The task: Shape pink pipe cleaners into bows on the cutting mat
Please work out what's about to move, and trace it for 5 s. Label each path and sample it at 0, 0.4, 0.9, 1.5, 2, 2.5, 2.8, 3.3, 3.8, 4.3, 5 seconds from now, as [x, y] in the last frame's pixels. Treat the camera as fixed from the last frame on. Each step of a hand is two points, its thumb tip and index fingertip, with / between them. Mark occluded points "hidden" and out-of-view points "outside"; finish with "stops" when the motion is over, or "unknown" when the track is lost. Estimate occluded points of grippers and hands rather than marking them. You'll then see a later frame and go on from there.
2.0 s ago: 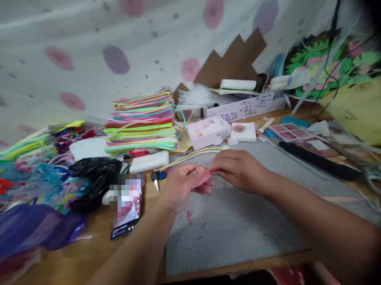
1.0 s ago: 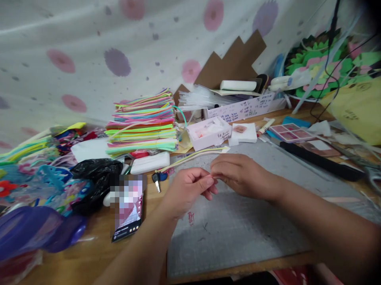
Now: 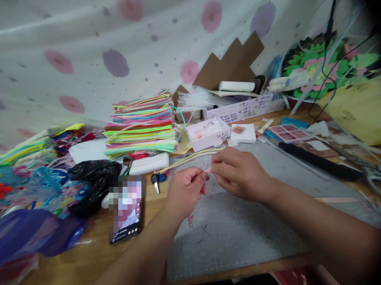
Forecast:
pink pipe cleaner bundle: [208, 171] [208, 170] [211, 173] [209, 172] [210, 173] [213, 178] [212, 175] [215, 180] [217, 184] [218, 186] [212, 184]
left hand: [207, 172]/[207, 186] [206, 172]/[206, 186] [209, 174]/[211, 184] [209, 173]/[208, 189] [207, 179]/[209, 192] [212, 181]/[214, 193] [212, 177]/[213, 187] [211, 181]/[212, 193] [216, 184]/[216, 195] [219, 189]/[216, 200] [213, 185]/[208, 199]
right hand: [217, 172]/[215, 174] [216, 172]/[211, 173] [216, 174]/[216, 175] [218, 176]/[216, 183] [218, 178]/[212, 180] [215, 173]/[222, 178] [216, 173]/[221, 177] [220, 177]/[219, 185] [226, 179]/[227, 190] [223, 183]/[223, 190] [217, 180]/[221, 182]

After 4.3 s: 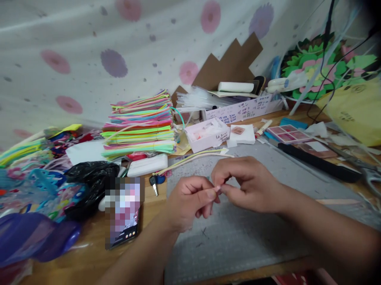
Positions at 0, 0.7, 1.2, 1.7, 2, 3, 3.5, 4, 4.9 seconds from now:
pink pipe cleaner bundle: [217, 188] [211, 186] [215, 184] [223, 203] [233, 220] [209, 173] [206, 170] [214, 178] [222, 215]
left hand: [218, 192]/[216, 203] [212, 188]/[207, 202] [215, 187]/[214, 201] [227, 205]/[219, 215] [235, 223]/[235, 232] [205, 182]/[205, 191] [208, 172]/[212, 185] [214, 180]/[215, 193] [218, 213]/[211, 223]
right hand: [222, 186]/[222, 193] [216, 182]/[220, 184] [219, 184]/[220, 187] [227, 200]/[230, 209] [229, 216]/[229, 217] [207, 175]/[210, 182] [210, 172]/[207, 175] [212, 176]/[212, 181] [220, 199]/[217, 205]

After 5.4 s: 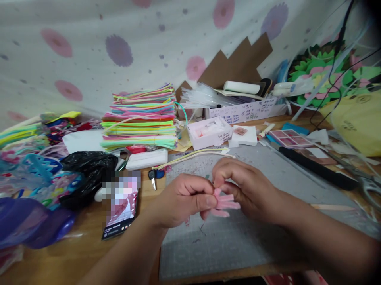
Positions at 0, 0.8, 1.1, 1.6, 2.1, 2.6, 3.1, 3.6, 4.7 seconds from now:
pink pipe cleaner bundle: [223, 203] [222, 196] [224, 210] [220, 191] [217, 177] [218, 176] [218, 181] [216, 177] [201, 168]
left hand: [217, 200]/[211, 210] [219, 191]/[219, 205] [225, 211]/[220, 223] [214, 188]/[212, 203] [213, 179]/[215, 191] [213, 179]/[215, 191] [214, 182]/[215, 194] [212, 177]/[211, 192] [203, 169]/[205, 176]
right hand: [220, 188]/[220, 191] [228, 187]/[225, 192] [221, 197]/[223, 202] [226, 191]/[215, 186] [215, 202]/[211, 173] [217, 184]/[211, 173] [221, 187]/[213, 181] [216, 181]/[210, 179] [204, 175]/[200, 177]

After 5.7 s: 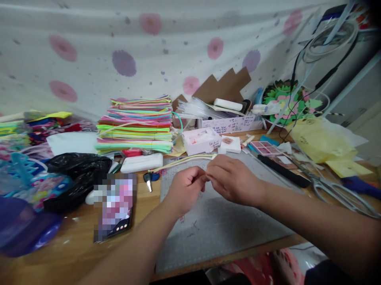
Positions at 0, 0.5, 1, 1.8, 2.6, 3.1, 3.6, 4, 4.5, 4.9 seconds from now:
pink pipe cleaner bundle: [206, 176] [208, 176] [212, 182] [211, 175] [204, 177] [203, 175] [205, 172] [205, 176] [206, 175] [207, 179]
left hand: [209, 177]/[207, 186] [204, 179]/[205, 189] [213, 182]/[209, 191] [208, 176]/[206, 186] [202, 179]/[202, 188] [205, 173]/[203, 182] [206, 173]/[202, 181] [205, 174]/[198, 181] [207, 172]/[204, 177] [209, 180]/[202, 186]
right hand: [211, 178]/[210, 180] [210, 176]/[211, 178] [218, 183]/[213, 185] [216, 182]/[208, 173] [205, 177]/[207, 181] [207, 177]/[204, 175] [211, 170]/[212, 175] [209, 176]/[213, 184] [209, 177]/[207, 177] [214, 180]/[211, 186]

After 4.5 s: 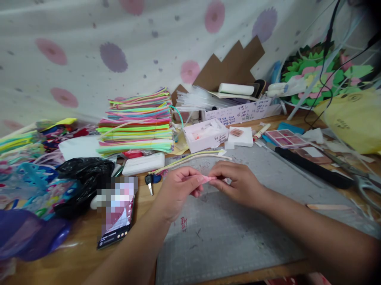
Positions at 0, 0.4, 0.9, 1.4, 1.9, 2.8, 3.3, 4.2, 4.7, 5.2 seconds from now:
pink pipe cleaner bundle: [207, 180] [208, 185] [205, 188] [206, 185] [207, 183] [210, 185] [204, 181] [198, 179] [199, 177] [202, 178]
left hand: [207, 177]/[204, 182] [210, 186]/[203, 193] [203, 191]/[202, 197] [208, 185]/[205, 189] [208, 183]/[204, 185] [210, 185]/[206, 190] [206, 180]/[203, 184] [199, 170]/[198, 182] [197, 168]/[200, 179] [210, 179]/[212, 194]
right hand: [211, 182]/[209, 182] [216, 187]/[214, 191] [209, 192]/[213, 198] [210, 188]/[209, 193] [211, 182]/[214, 191] [212, 180]/[213, 193] [207, 185]/[212, 195] [207, 182]/[213, 195] [208, 181]/[210, 195] [215, 169]/[212, 172]

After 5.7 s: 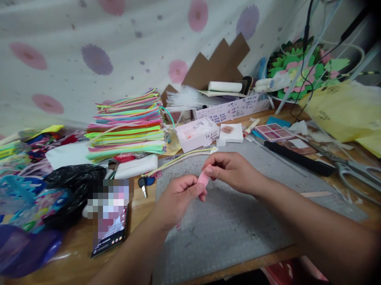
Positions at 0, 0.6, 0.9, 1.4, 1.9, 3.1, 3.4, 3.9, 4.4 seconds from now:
pink pipe cleaner bundle: [203, 180] [204, 175] [204, 176] [202, 174] [205, 178] [201, 173] [200, 170] [200, 173] [200, 174]
left hand: [203, 184]/[206, 197] [202, 181]/[203, 194] [203, 183]/[201, 196] [202, 182]/[202, 195] [204, 186]/[200, 200] [196, 177]/[199, 185] [199, 177]/[200, 188] [196, 175]/[197, 183] [199, 177]/[201, 186]
right hand: [204, 169]/[206, 175] [207, 162]/[211, 174] [207, 165]/[212, 174] [208, 162]/[210, 173] [211, 169]/[212, 175] [204, 177]/[211, 186] [203, 172]/[206, 177] [200, 176]/[205, 180] [199, 176]/[202, 179]

